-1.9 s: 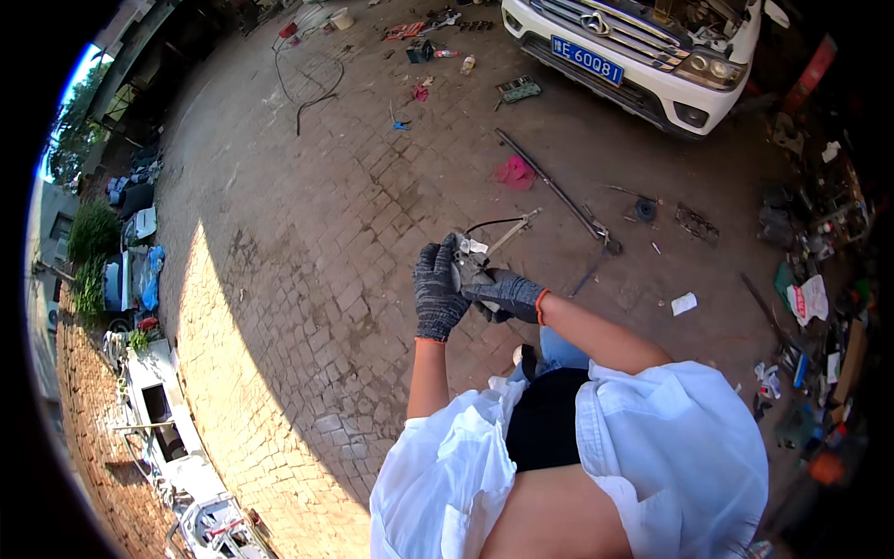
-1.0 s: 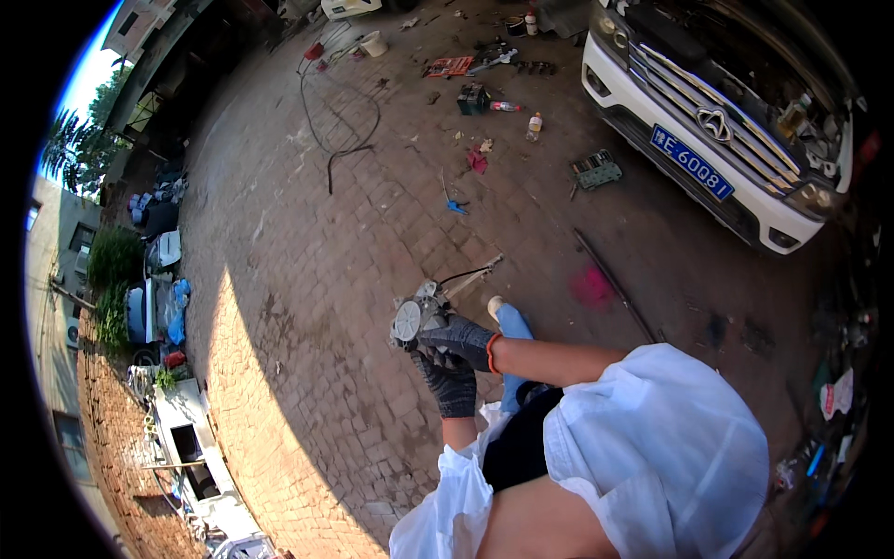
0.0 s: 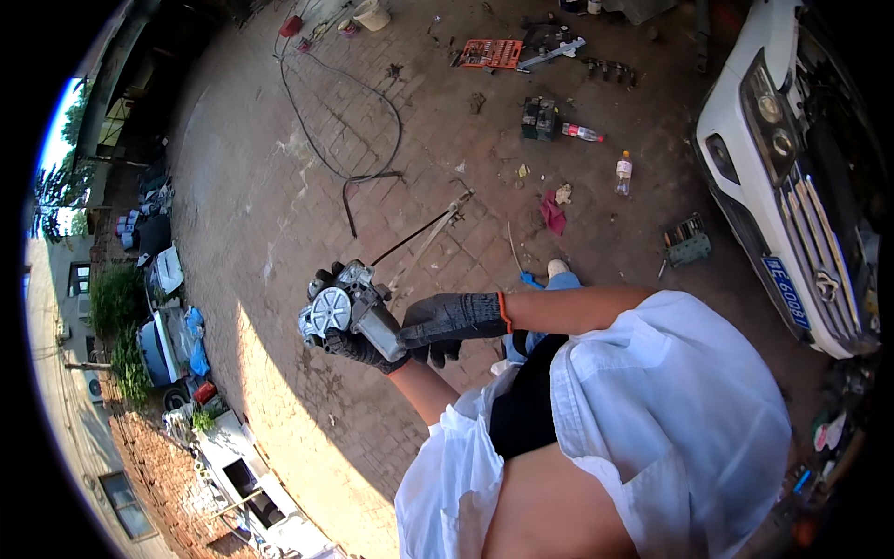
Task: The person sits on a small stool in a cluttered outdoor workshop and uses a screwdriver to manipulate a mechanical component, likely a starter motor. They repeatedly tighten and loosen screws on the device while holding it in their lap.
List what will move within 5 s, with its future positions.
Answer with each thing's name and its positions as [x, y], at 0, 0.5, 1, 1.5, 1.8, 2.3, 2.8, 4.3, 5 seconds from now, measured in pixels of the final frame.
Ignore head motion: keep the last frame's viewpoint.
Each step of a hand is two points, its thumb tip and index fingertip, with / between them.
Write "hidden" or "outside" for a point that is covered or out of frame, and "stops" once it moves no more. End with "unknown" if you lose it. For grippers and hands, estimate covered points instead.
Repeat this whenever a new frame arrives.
window regulator motor with cable and rail: [345, 307] [252, 146] [271, 44] outside outside outside outside outside [385, 3]
long screwdriver with brown handle: hidden hidden [492, 17] [492, 17] [492, 17] [492, 17] [499, 24] outside [338, 8]
left hand: [325, 336]/[316, 285] [250, 136]/[260, 119] [276, 32]/[290, 27] outside outside outside outside outside outside
right hand: [402, 338]/[415, 347] [453, 114]/[466, 111] [535, 107]/[536, 117] [474, 2]/[477, 6] outside/[478, 3] [486, 13]/[489, 14] [508, 34]/[512, 35] outside [326, 15]/[336, 16]

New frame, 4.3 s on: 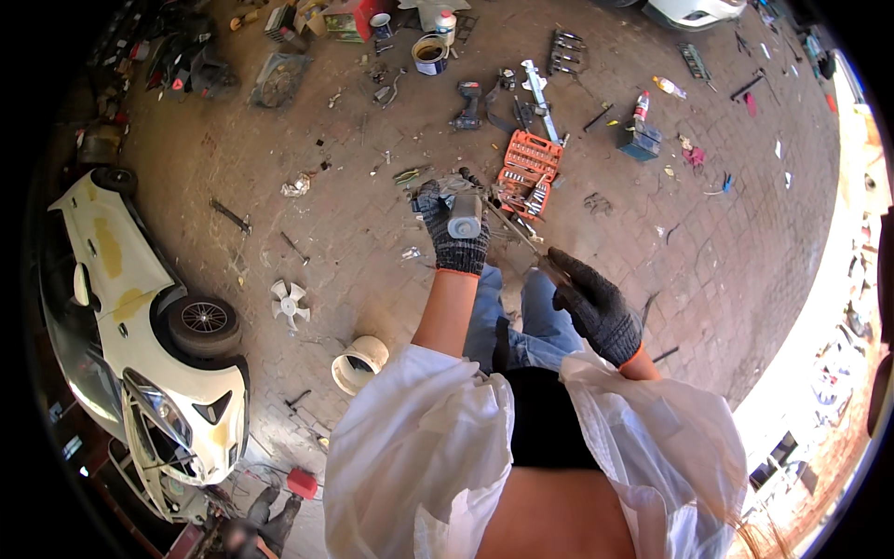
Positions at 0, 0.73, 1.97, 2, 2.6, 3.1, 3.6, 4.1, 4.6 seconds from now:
window regulator motor with cable and rail: [454, 207] [693, 251] [833, 222] [835, 220] [857, 219] [865, 210] [872, 200] [869, 170] hidden
long screwdriver with brown handle: [534, 249] [734, 318] [843, 265] [845, 264] [863, 255] [869, 241] [875, 229] [873, 194] hidden
left hand: [429, 185]/[443, 181] [694, 227]/[696, 231] [835, 221]/[835, 208] [838, 221]/[838, 207] [861, 217]/[859, 210] [868, 211]/[866, 201] [873, 202]/[873, 194] unknown
right hand: [565, 292]/[557, 260] [726, 342]/[723, 325] [839, 273]/[835, 266] [841, 272]/[837, 264] [862, 267]/[857, 257] [866, 245]/[864, 241] [874, 233]/[871, 226] [871, 197]/[868, 194] unknown

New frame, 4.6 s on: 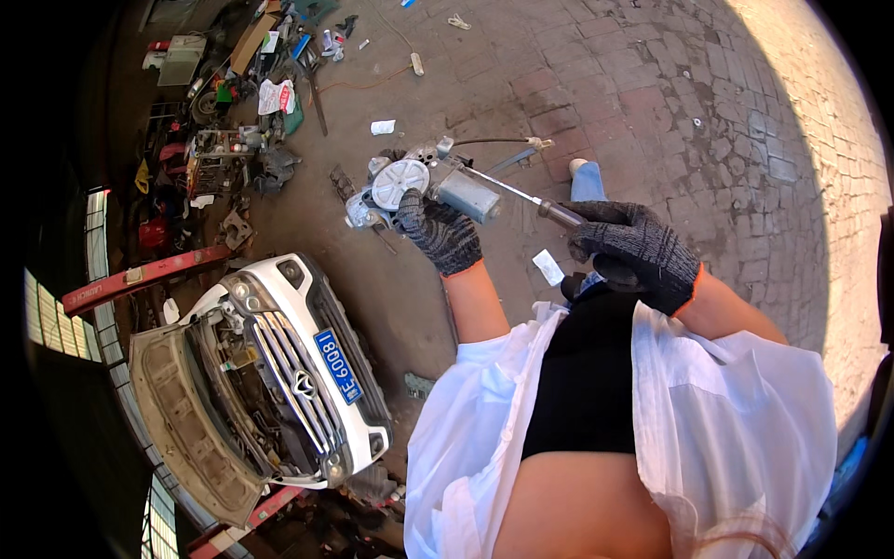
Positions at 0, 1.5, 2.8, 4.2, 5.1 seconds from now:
window regulator motor with cable and rail: [419, 183] outside outside outside outside
long screwdriver with brown handle: [539, 204] outside outside outside outside
left hand: [415, 190]/[389, 165] outside outside outside outside
right hand: [586, 237]/[570, 219] outside outside outside outside

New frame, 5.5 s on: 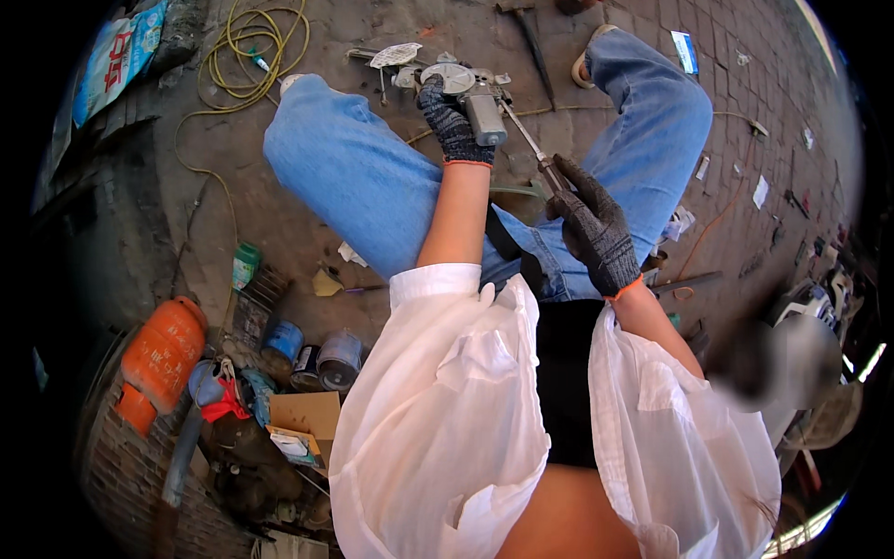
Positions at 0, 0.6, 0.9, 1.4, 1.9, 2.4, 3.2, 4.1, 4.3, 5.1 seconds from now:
right hand: [560, 196]/[560, 167] [560, 193]/[556, 167] [556, 197]/[554, 168] [559, 184]/[539, 171] unknown

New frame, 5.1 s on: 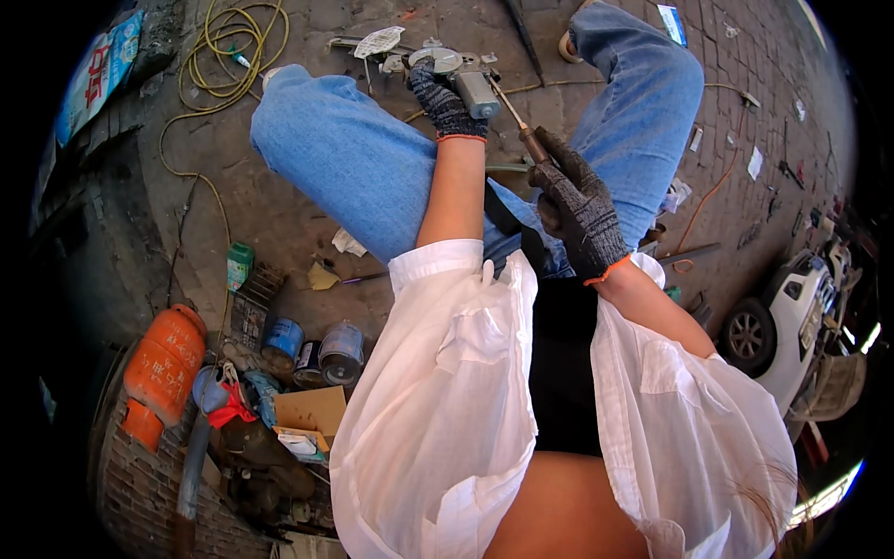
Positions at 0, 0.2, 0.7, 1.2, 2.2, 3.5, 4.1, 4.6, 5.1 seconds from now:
window regulator motor with cable and rail: [457, 73] [455, 73] [459, 69] [461, 69] [459, 69] [461, 70] [468, 64] stops
long screwdriver with brown handle: [524, 129] [521, 127] [527, 122] [531, 126] [530, 130] [526, 126] [535, 122] [544, 126] [545, 128]
left hand: [424, 61]/[435, 50] [423, 61]/[433, 50] [428, 61]/[433, 50] [437, 60]/[435, 46] [437, 61]/[435, 43] [439, 62]/[435, 44] [442, 54]/[443, 45] [443, 48]/[457, 35] [462, 53]/[463, 44]
right hand: [545, 168]/[540, 141] [545, 164]/[538, 138] [537, 162]/[535, 132] [555, 148]/[536, 135] [538, 149]/[538, 124] [543, 153]/[526, 137] [537, 146]/[538, 135] [571, 153]/[553, 146] [568, 151]/[538, 163]

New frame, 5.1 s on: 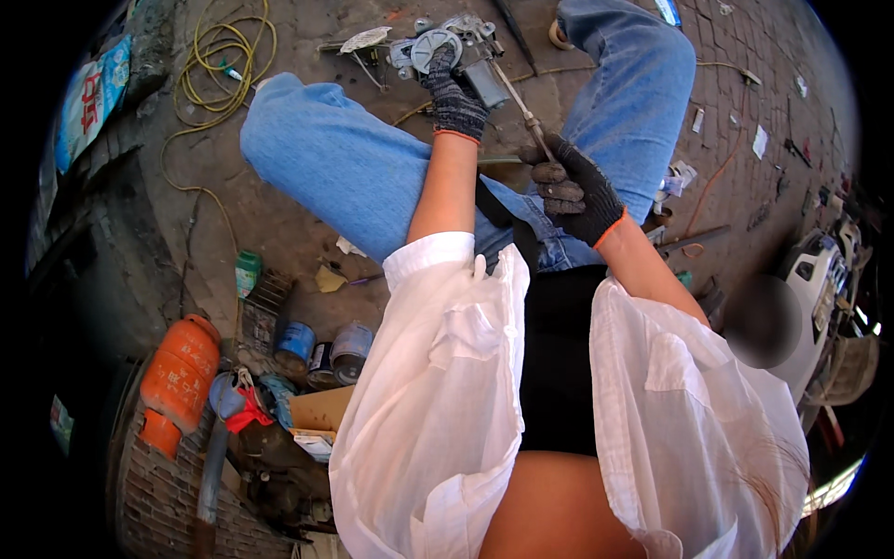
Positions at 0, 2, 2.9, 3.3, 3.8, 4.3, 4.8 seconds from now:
window regulator motor with cable and rail: [457, 56] [416, 73] [438, 62] [451, 35] [461, 66] stops
long screwdriver with brown handle: [529, 119] [532, 109] [518, 135] [528, 41] [533, 120] [525, 114] [523, 114]
left hand: [444, 51]/[445, 41] [397, 74]/[409, 62] [427, 57]/[442, 56] [444, 33]/[462, 22] [447, 49]/[455, 40] stops
right hand: [555, 141]/[525, 155] [506, 127]/[507, 131] [508, 128]/[512, 141] [535, 59]/[528, 59] [556, 158]/[550, 128] [550, 148]/[542, 118] [550, 154]/[540, 121]

